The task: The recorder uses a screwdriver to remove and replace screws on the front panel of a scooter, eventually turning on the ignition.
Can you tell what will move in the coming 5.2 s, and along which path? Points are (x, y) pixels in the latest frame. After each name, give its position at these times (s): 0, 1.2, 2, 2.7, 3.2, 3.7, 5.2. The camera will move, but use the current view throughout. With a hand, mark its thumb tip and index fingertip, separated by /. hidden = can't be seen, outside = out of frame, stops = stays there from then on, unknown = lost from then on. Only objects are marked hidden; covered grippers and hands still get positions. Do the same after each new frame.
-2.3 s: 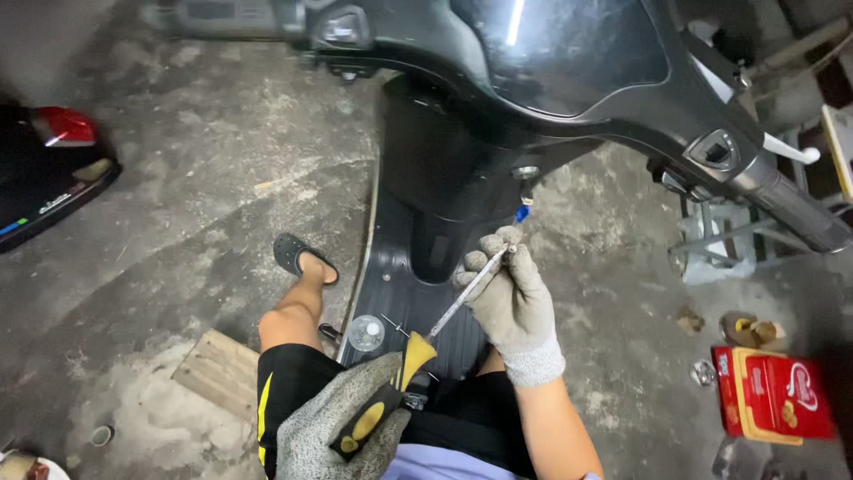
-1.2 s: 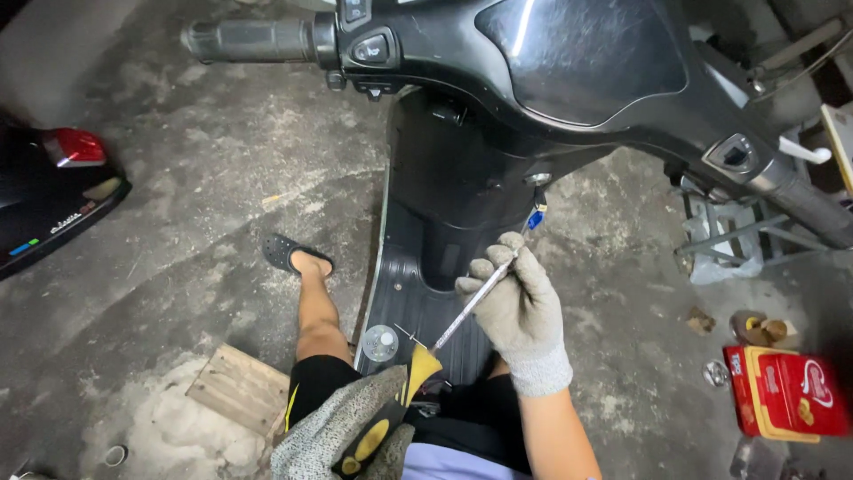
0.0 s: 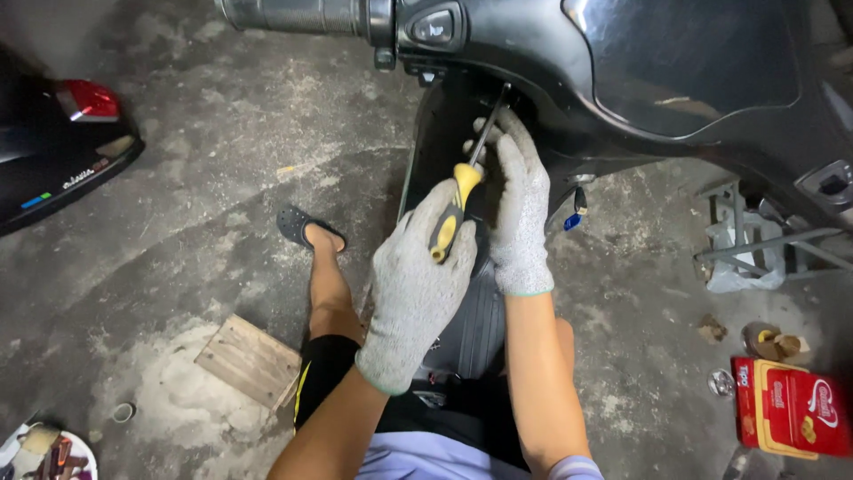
yellow and black screwdriver: (468, 176) (485, 136) (487, 132) (488, 138) (497, 122) stops
left hand: (466, 229)/(449, 183) (501, 170)/(471, 139) (497, 169)/(456, 126) (510, 190)/(457, 195) (514, 178)/(468, 180) (508, 174)/(466, 175) (513, 196)/(475, 120)
right hand: (507, 140)/(499, 109) (496, 209)/(496, 193) (483, 195)/(482, 172) (501, 161)/(473, 146) (509, 141)/(481, 131) (508, 137)/(487, 128) (511, 126)/(477, 119)

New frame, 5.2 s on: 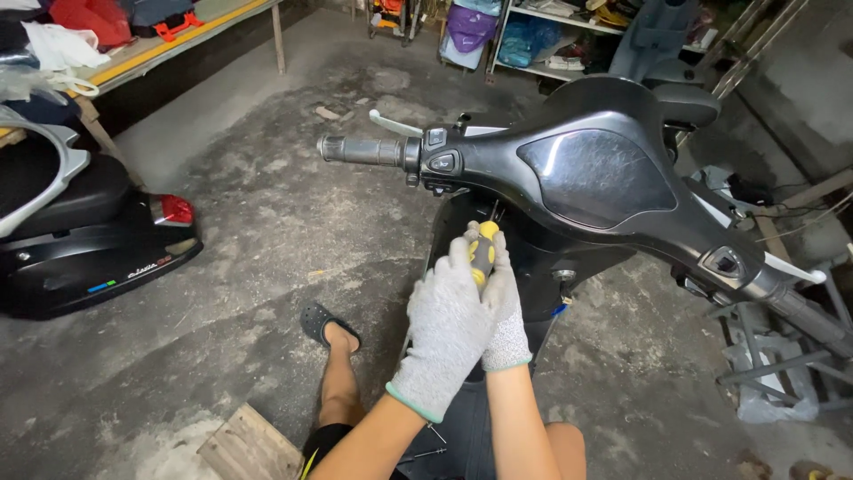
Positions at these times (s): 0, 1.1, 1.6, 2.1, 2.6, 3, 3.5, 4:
left hand: (497, 278)/(468, 226) (487, 276)/(467, 230) (485, 279)/(491, 230) (490, 283)/(492, 231) (508, 273)/(473, 242) (506, 278)/(468, 230) (521, 267)/(480, 224) (486, 277)/(481, 233)
right hand: (502, 234)/(477, 229) (501, 237)/(474, 231) (501, 239)/(480, 236) (506, 239)/(478, 232) (508, 239)/(478, 232) (505, 239)/(475, 235) (512, 249)/(488, 239) (506, 294)/(483, 281)

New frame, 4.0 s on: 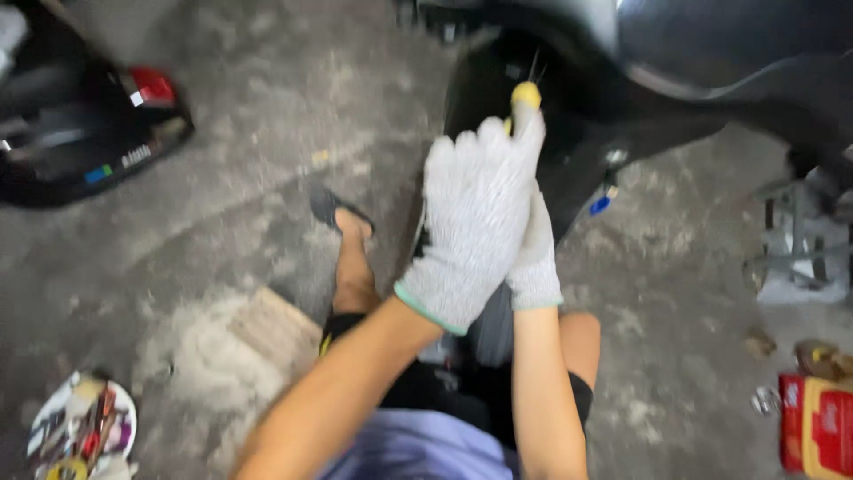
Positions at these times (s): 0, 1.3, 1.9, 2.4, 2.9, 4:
yellow and black screwdriver: (525, 96) (326, 342) (353, 321) (403, 286) (397, 284) (388, 280)
left hand: (514, 165)/(512, 100) (317, 371)/(320, 361) (344, 352)/(340, 339) (398, 332)/(382, 301) (384, 336)/(369, 298) (375, 325)/(364, 298)
right hand: (532, 183)/(506, 168) (424, 294)/(425, 291) (429, 284)/(436, 280) (456, 203)/(448, 202) (466, 195)/(457, 188) (451, 199)/(440, 194)

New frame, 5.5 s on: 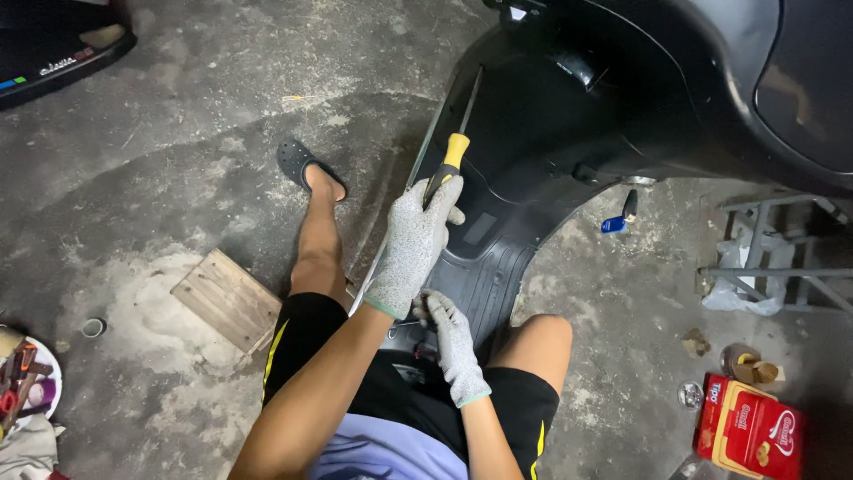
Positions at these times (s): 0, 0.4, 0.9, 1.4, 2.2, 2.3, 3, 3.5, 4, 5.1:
left hand: (460, 184)/(462, 190) (469, 183)/(445, 175) (443, 196)/(443, 140) (419, 174)/(460, 209) (463, 184)/(463, 212) (462, 194)/(437, 207) (419, 170)/(449, 202) (438, 176)/(454, 199) (450, 181)/(441, 192) (458, 184)/(437, 176)
right hand: (433, 297)/(421, 292) (432, 298)/(420, 307) (472, 145)/(448, 143) (469, 137)/(444, 132) (473, 130)/(447, 135) (463, 130)/(446, 142) (465, 130)/(441, 141) (459, 136)/(438, 145) stops

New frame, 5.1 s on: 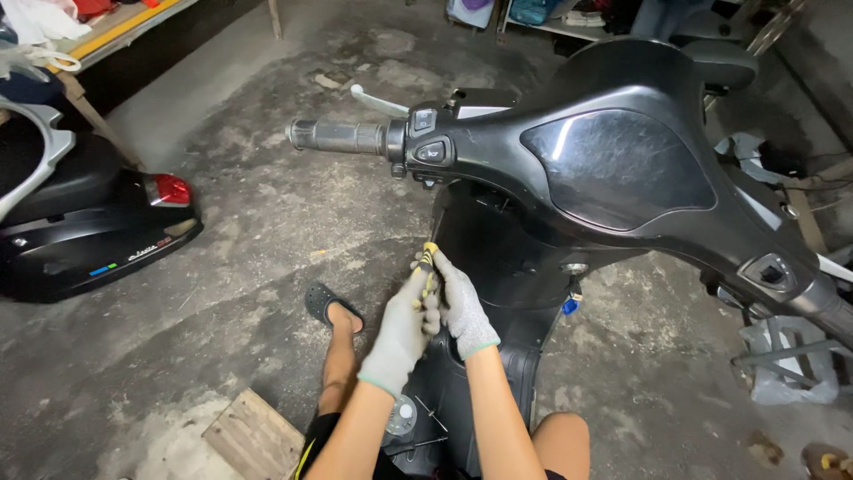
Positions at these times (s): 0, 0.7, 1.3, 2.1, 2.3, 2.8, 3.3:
yellow and black screwdriver: (429, 251) (423, 260) (424, 258) (419, 255) (421, 254) (337, 381) (346, 379)
left hand: (436, 284)/(421, 281) (431, 282)/(418, 277) (420, 271)/(431, 280) (428, 276)/(408, 272) (425, 279)/(420, 279) (346, 400)/(340, 398) (354, 400)/(352, 402)
right hand: (439, 252)/(423, 259) (464, 363)/(446, 367) (436, 428)/(425, 444) (439, 430)/(434, 442) (441, 433)/(438, 439) (424, 424)/(427, 405) (410, 409)/(410, 402)

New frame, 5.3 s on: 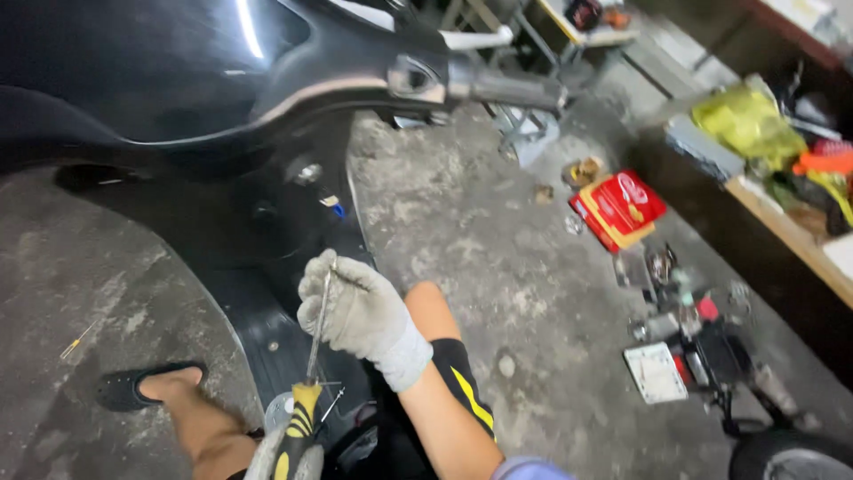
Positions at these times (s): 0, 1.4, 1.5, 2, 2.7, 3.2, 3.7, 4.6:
yellow and black screwdriver: hidden (212, 389) (187, 388) (224, 353) (210, 333) (203, 333) stops
small metal screw: (332, 264) (226, 314) (201, 315) hidden hidden hidden hidden hidden
right hand: (345, 263)/(339, 256) (231, 313)/(220, 321) (211, 317)/(200, 320) (213, 322)/(212, 315) (225, 327)/(220, 330) (203, 327)/(202, 332) (199, 324)/(211, 340) (207, 324)/(208, 338)

